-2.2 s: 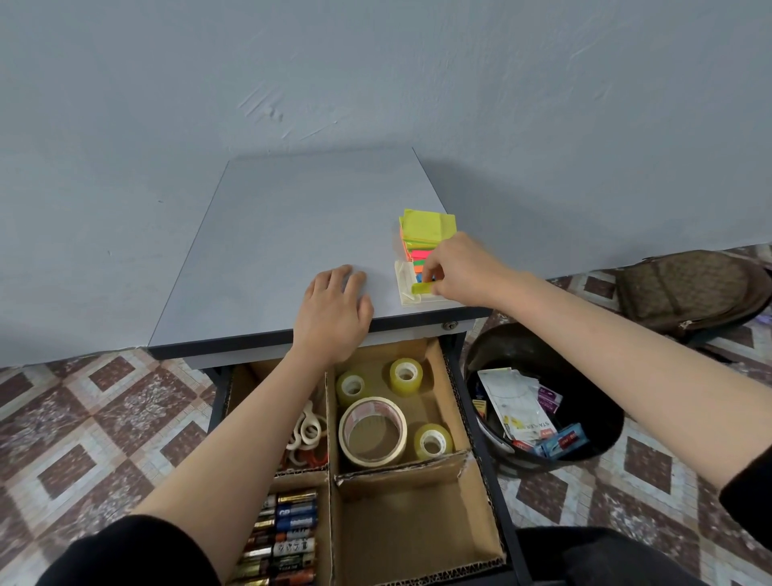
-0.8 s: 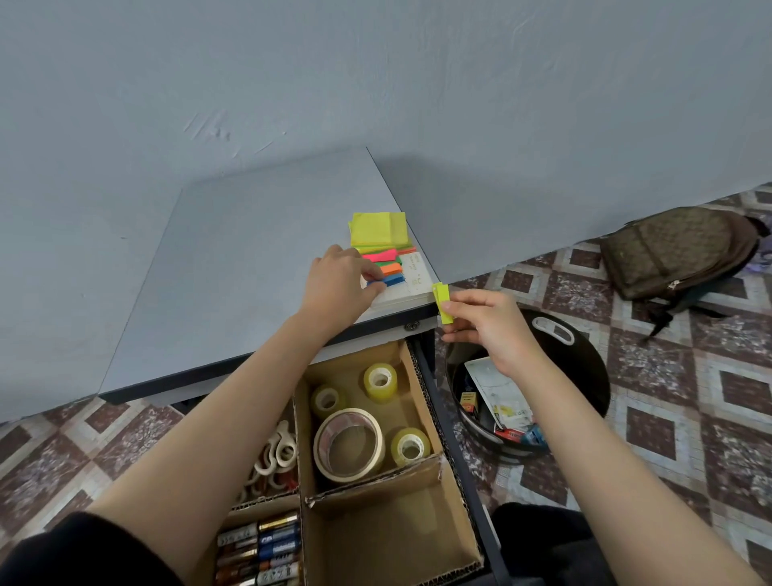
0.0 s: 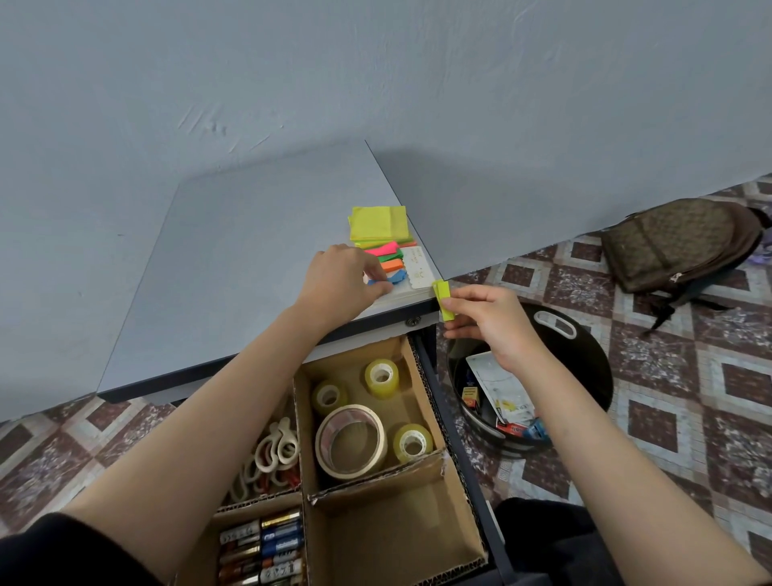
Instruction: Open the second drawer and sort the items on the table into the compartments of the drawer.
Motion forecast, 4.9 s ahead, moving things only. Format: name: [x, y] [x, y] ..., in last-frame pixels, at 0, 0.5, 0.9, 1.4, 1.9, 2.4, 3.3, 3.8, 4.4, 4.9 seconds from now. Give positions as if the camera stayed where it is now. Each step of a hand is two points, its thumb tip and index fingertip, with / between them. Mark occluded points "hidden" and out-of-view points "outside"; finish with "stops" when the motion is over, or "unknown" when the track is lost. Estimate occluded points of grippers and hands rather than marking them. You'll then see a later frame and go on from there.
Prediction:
narrow yellow sticky tab pad: [444, 300] [443, 301] [443, 301] [443, 300] [443, 301] [409, 351] [353, 401] [352, 404] [352, 403] [357, 400]
narrow blue sticky tab pad: [391, 277] [387, 282] [388, 282] [389, 283] [387, 283] [353, 365] [393, 580] outside stops
left hand: [391, 273]/[386, 274] [384, 271]/[385, 270] [383, 279]/[384, 267] [383, 280]/[382, 275] [381, 279]/[386, 268] [354, 375]/[355, 363] [381, 561]/[388, 560] [367, 577]/[368, 550] [361, 557]/[370, 550] [362, 554]/[390, 577]
right hand: [442, 301]/[437, 296] [442, 302]/[438, 295] [441, 302]/[439, 296] [441, 302]/[440, 295] [442, 302]/[441, 294] [406, 352]/[400, 350] [354, 405]/[349, 400] [353, 409]/[348, 407] [354, 407]/[350, 404] [358, 404]/[355, 403]

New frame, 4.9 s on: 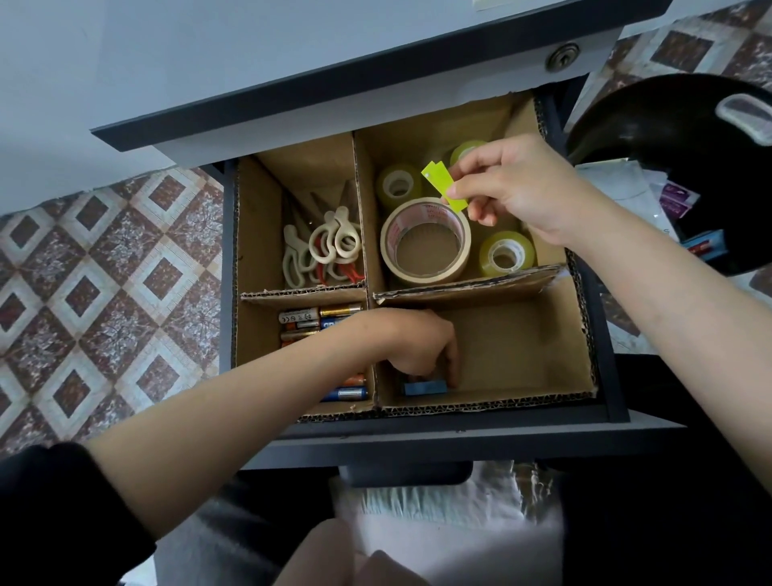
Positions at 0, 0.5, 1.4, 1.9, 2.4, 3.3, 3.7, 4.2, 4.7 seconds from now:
narrow yellow sticky tab pad: [445, 186] [446, 189] [464, 214] [426, 370] [412, 364] [417, 375] stops
left hand: [427, 357]/[454, 380] [423, 356]/[444, 383] [413, 328]/[432, 313] [354, 327]/[345, 267] [343, 319]/[347, 268] [353, 321]/[350, 267] [352, 322]/[349, 269] [355, 323]/[350, 268] [358, 284]/[366, 260]
right hand: [445, 194]/[443, 190] [445, 196]/[444, 189] [463, 221]/[458, 220] [433, 363]/[424, 362] [426, 359]/[411, 352] [440, 349]/[432, 352] [432, 356]/[415, 363] [444, 350]/[442, 361] [480, 296]/[469, 309]

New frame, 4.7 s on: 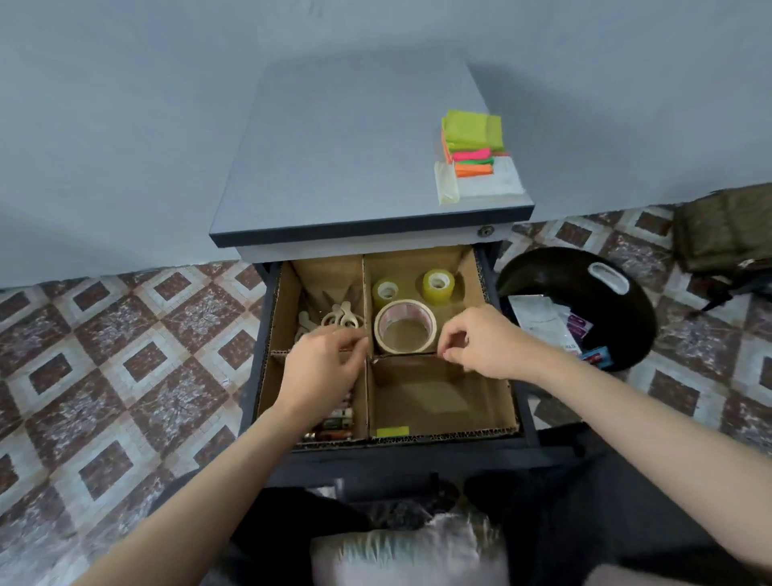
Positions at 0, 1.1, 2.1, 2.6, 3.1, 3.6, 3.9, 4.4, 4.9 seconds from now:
narrow orange sticky tab pad: [474, 170] [474, 170] [481, 170] [481, 175] [483, 180] [468, 176] [401, 170] [394, 181] [394, 183]
left hand: [366, 337]/[371, 324] [478, 155]/[476, 146] [487, 151]/[479, 152] [481, 165]/[475, 163] [479, 167]/[477, 162] [473, 165]/[465, 164] [401, 166]/[397, 164] [392, 170]/[390, 165] [393, 172]/[390, 165]
right hand: [443, 350]/[436, 359] [509, 172]/[502, 166] [509, 173]/[503, 165] [509, 174]/[503, 164] [509, 175]/[502, 168] [508, 160]/[495, 156] [489, 159]/[472, 151] [486, 157]/[473, 154] [484, 155]/[474, 152]

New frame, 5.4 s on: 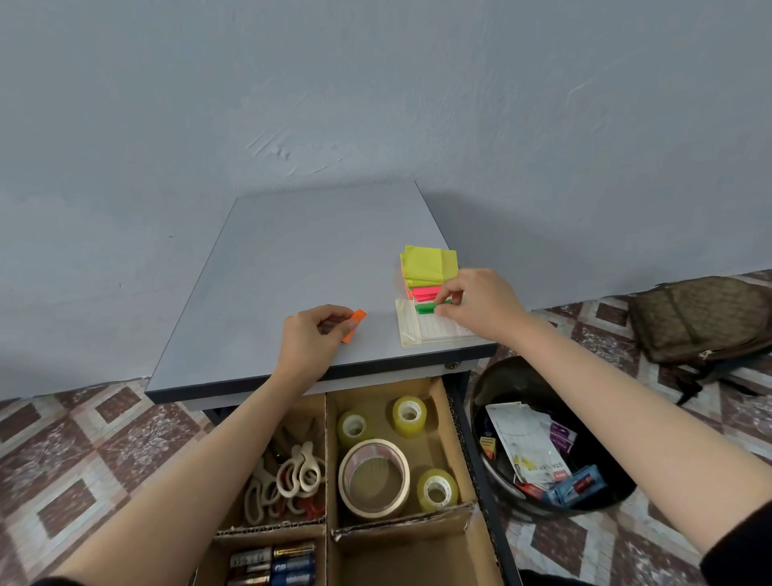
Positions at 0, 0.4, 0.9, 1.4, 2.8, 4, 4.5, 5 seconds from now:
narrow orange sticky tab pad: [353, 325] [354, 324] [354, 324] [354, 325] [340, 433] outside stops
narrow green sticky tab pad: [428, 308] [426, 310] [422, 314] [425, 314] [414, 397] [397, 460] stops
left hand: [350, 315]/[348, 306] [350, 315]/[349, 306] [350, 314]/[348, 305] [352, 314]/[348, 306] [341, 424]/[348, 418] [371, 567]/[372, 561] [367, 564]/[379, 572] [375, 575]/[406, 577]
right hand: [435, 301]/[434, 302] [444, 302]/[438, 306] [441, 302]/[443, 311] [435, 316]/[430, 305] [406, 404]/[401, 393] [394, 467]/[389, 456] [399, 464]/[393, 454] [400, 463]/[396, 455]

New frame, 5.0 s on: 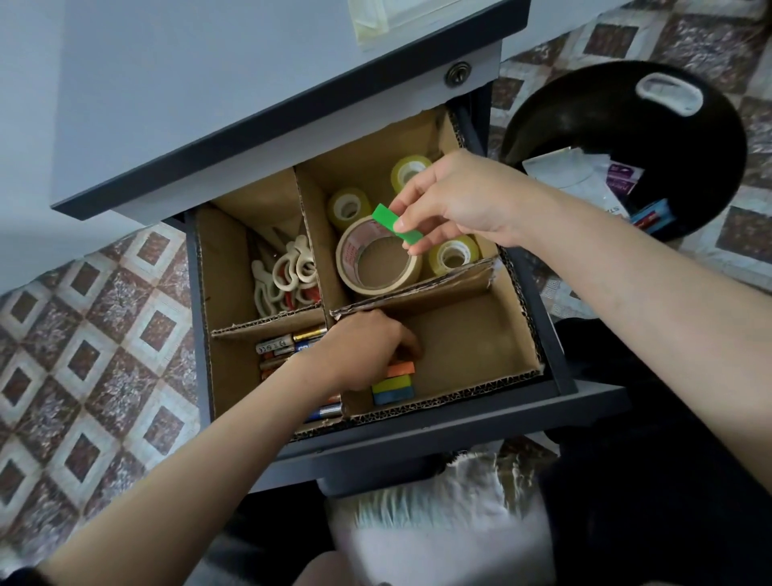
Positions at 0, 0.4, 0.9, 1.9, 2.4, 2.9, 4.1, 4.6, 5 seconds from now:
narrow green sticky tab pad: [396, 224] [395, 225] [397, 227] [397, 231] [411, 232] [395, 349] [383, 361] stops
left hand: [391, 343]/[427, 340] [380, 350]/[398, 350] [379, 348]/[392, 347] [388, 355]/[417, 362] [370, 338]/[394, 329] [330, 313]/[326, 268] [343, 315]/[328, 258] stops
right hand: [393, 230]/[384, 221] [392, 230]/[382, 220] [394, 234]/[383, 223] [394, 236]/[383, 226] [416, 237]/[396, 222] [403, 344]/[378, 342] [392, 349]/[373, 343] [394, 333]/[378, 343] [397, 332]/[375, 342]

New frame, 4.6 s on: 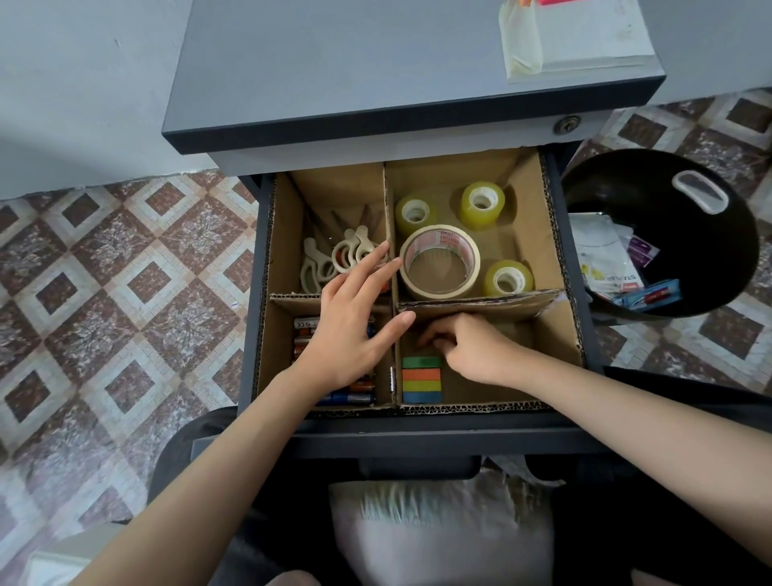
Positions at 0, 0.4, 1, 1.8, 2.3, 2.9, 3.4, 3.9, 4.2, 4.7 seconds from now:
right hand: [435, 339]/[415, 344] [439, 338]/[413, 342] [460, 341]/[441, 353] [456, 345]/[446, 352] [452, 344]/[443, 349] [434, 348]/[400, 352] [436, 341]/[405, 344] [457, 335]/[446, 340] [456, 339]/[438, 347] [461, 343]/[451, 353]

